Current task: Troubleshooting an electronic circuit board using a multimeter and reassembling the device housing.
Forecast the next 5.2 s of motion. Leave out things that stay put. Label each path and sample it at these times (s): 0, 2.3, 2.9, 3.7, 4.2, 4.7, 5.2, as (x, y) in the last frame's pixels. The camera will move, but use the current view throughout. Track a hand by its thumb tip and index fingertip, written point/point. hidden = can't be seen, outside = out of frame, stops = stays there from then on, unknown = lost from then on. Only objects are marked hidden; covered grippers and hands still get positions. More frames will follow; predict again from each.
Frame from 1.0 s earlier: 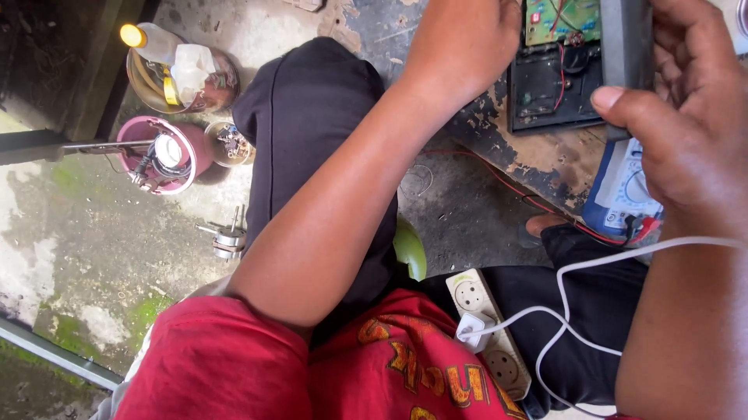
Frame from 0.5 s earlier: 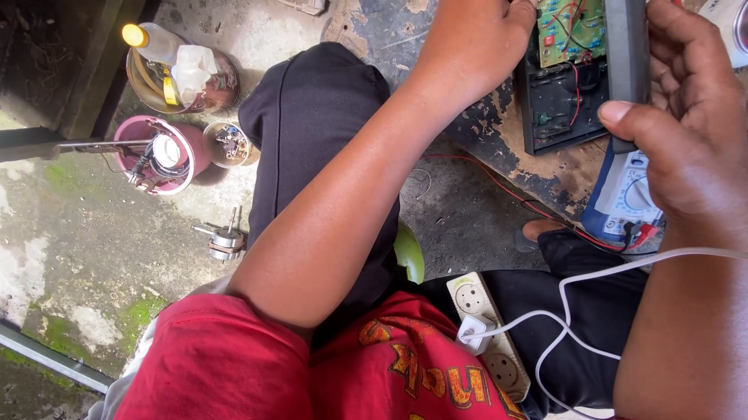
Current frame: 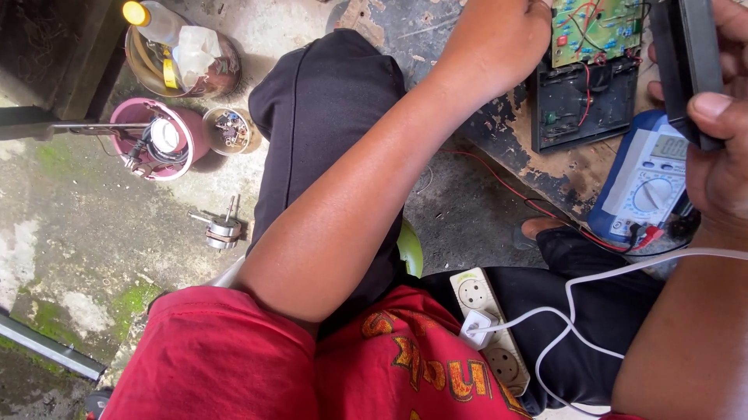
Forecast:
analog multimeter body with green circuit board: (587, 68) (579, 74) (567, 70) (600, 48) (599, 45) (594, 45) (568, 82)
dark gray plastic back cover: (686, 64) (745, 106) (640, 44) (709, 42) (724, 47) (712, 43) (627, 38)
left hand: (538, 6)/(539, 14) (536, 17)/(555, 19) (543, 24)/outside (554, 9)/outside (552, 3)/outside (538, 12)/outside (541, 16)/outside
right hand: (700, 109)/outside (742, 103)/outside (606, 141)/outside outside/(710, 17) outside/(735, 36) (725, 113)/(719, 30) (602, 120)/outside

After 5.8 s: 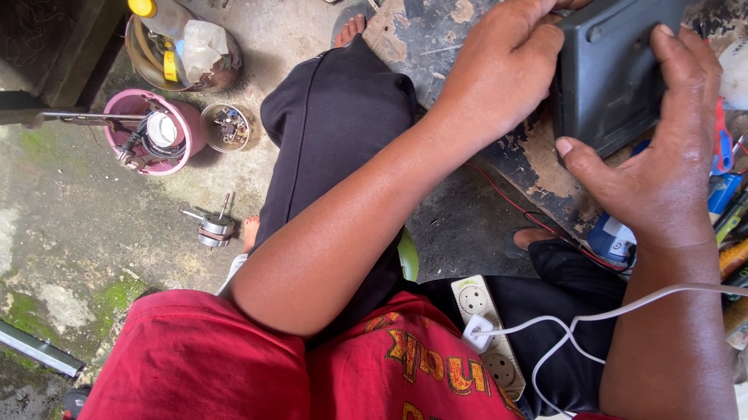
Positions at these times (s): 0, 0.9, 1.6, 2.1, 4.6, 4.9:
analog multimeter body with green circuit board: (561, 93) (600, 72) (580, 69) (579, 79) (615, 130) (609, 143)
dark gray plastic back cover: (619, 72) (647, 68) (635, 71) (637, 79) outside outside
left hand: (545, 30)/outside (599, 30)/(633, 21) (570, 12)/(645, 9) (589, 31)/(625, 9) (606, 50)/(621, 29) (646, 78)/(680, 17)
right hand: (569, 145)/(659, 34) (589, 154)/(690, 36) (574, 161)/(679, 38) (570, 158)/(672, 41) outside outside/(733, 68)

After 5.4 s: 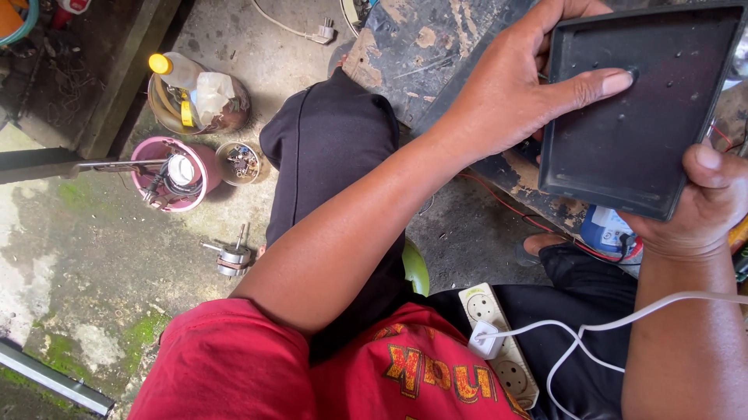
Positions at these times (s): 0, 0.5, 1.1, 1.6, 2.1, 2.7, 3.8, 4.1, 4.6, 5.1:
analog multimeter body with green circuit board: (532, 149) (532, 149) (506, 65) (507, 64) (507, 69) (502, 71) (512, 61) (541, 75) (528, 105) (618, 77)
dark gray plastic back cover: (633, 107) (680, 88) (541, 100) (544, 99) (541, 99) (543, 97) (548, 96) (588, 82) (584, 92) (671, 70)
left hand: (615, 90)/(611, 23) outside (508, 77)/(507, 36) (500, 84)/(514, 33) (500, 84)/(515, 34) (496, 84)/(515, 37) (510, 66)/(516, 29) (514, 7)/outside (546, 49)/(570, 41) (556, 49)/(603, 34)
right hand: (698, 154)/(646, 87) (664, 167)/(682, 66) (522, 158)/(578, 55) (540, 164)/(576, 53) (535, 164)/(564, 59) (537, 164)/(579, 53) (529, 156)/(587, 47) (557, 161)/(664, 27) (557, 168)/(624, 38) (623, 153)/(666, 37)

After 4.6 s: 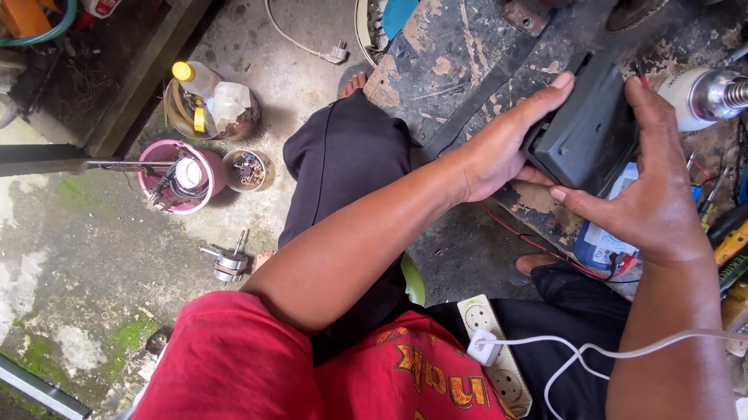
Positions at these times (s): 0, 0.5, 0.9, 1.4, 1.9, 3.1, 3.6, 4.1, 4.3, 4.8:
analog multimeter body with green circuit board: (540, 134) (624, 115) (635, 115) (597, 115) (586, 114) (604, 134) (625, 123) stops
dark gray plastic back cover: (590, 126) (669, 111) (688, 131) (640, 110) (616, 110) (636, 140) (677, 139) (679, 140) (681, 138) (669, 135)
left hand: (561, 87)/(578, 78) (568, 87)/(608, 75) (589, 105)/(598, 68) (600, 147)/(583, 77) (603, 137)/(575, 91) (610, 172)/(605, 84) (618, 199)/(624, 67) stops
right hand: (562, 193)/(628, 81) (623, 183)/(664, 82) (666, 167)/(654, 89) (625, 146)/(622, 85) (605, 143)/(636, 72) (645, 147)/(710, 53) (641, 169)/(731, 65) (629, 171)/(729, 65) (631, 170)/(727, 63) (638, 161)/(715, 60)

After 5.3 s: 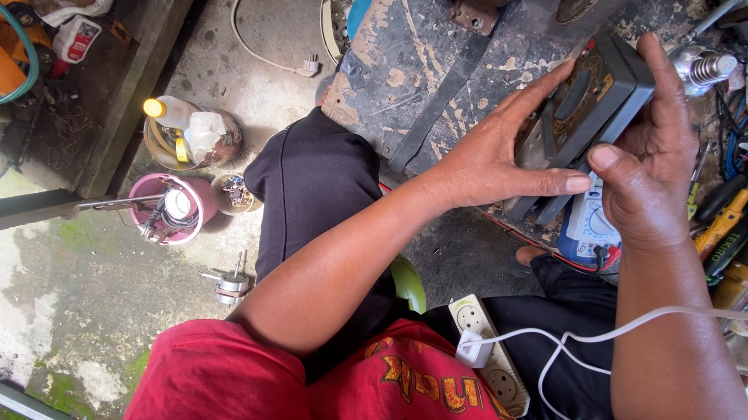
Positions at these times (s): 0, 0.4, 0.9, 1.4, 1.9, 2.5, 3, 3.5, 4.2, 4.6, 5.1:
analog multimeter body with green circuit board: (573, 117) (571, 122) (570, 114) (566, 111) (566, 106) (572, 117) (568, 112) (561, 114) (567, 119) (569, 113) (558, 106)
dark gray plastic back cover: (610, 131) (616, 133) (624, 126) (632, 122) (625, 122) (604, 122) (598, 122) (590, 119) (592, 128) (603, 120) (641, 128)
left hand: (578, 187)/(572, 66) (581, 185)/(571, 66) (576, 161)/(573, 59) (572, 141)/(577, 65) (573, 132)/(566, 64) (585, 152)/(581, 53) (581, 150)/(576, 52) (576, 142)/(575, 47) (586, 166)/(584, 47) (584, 179)/(586, 53) (562, 102)/(564, 60)
right hand: (589, 150)/(649, 43) (612, 147)/(657, 37) (643, 135)/(662, 35) (669, 131)/(673, 52) (647, 125)/(660, 57) (607, 133)/(650, 62) (600, 134)/(651, 58) (590, 123)/(635, 60) (585, 136)/(643, 67) (585, 148)/(646, 69) (649, 155)/(736, 36)

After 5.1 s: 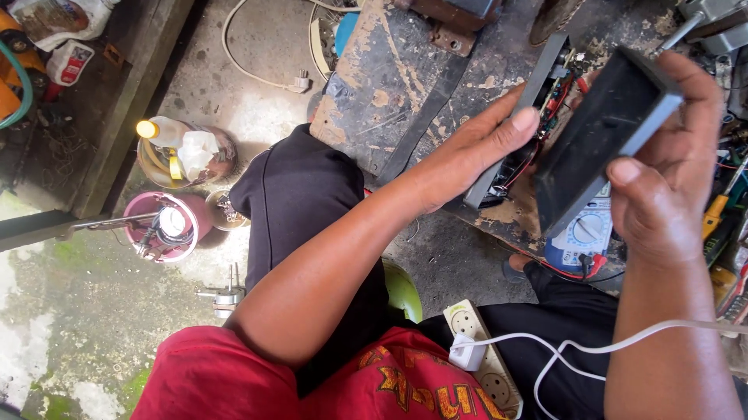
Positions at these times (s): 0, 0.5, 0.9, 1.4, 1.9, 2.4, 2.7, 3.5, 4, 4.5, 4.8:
analog multimeter body with green circuit board: (526, 123) (489, 171) (515, 98) (510, 115) (517, 113) (517, 115) (497, 124) (486, 116) (491, 122) (504, 124) (511, 124)
dark gray plastic back cover: (602, 140) (529, 170) (543, 132) (545, 115) (633, 95) (621, 98) (540, 116) (516, 121) (518, 121) (523, 123) (530, 126)
left hand: (523, 121)/(531, 80) (502, 107)/(537, 139) (501, 120)/(533, 127) (520, 152)/(518, 57) (490, 113)/(525, 92) (475, 95)/(523, 88) (493, 107)/(528, 103) (484, 112)/(505, 72) (490, 119)/(504, 69) (500, 133)/(522, 67) (509, 141)/(529, 70)
right hand: (610, 165)/(677, 56) (537, 214)/(524, 144) (551, 198)/(516, 152) (508, 207)/(569, 103) (613, 184)/(645, 85) (581, 190)/(636, 94) (508, 194)/(564, 113) (479, 205)/(539, 125) (476, 208)/(532, 124) (477, 217)/(539, 135) (478, 218)/(541, 139)

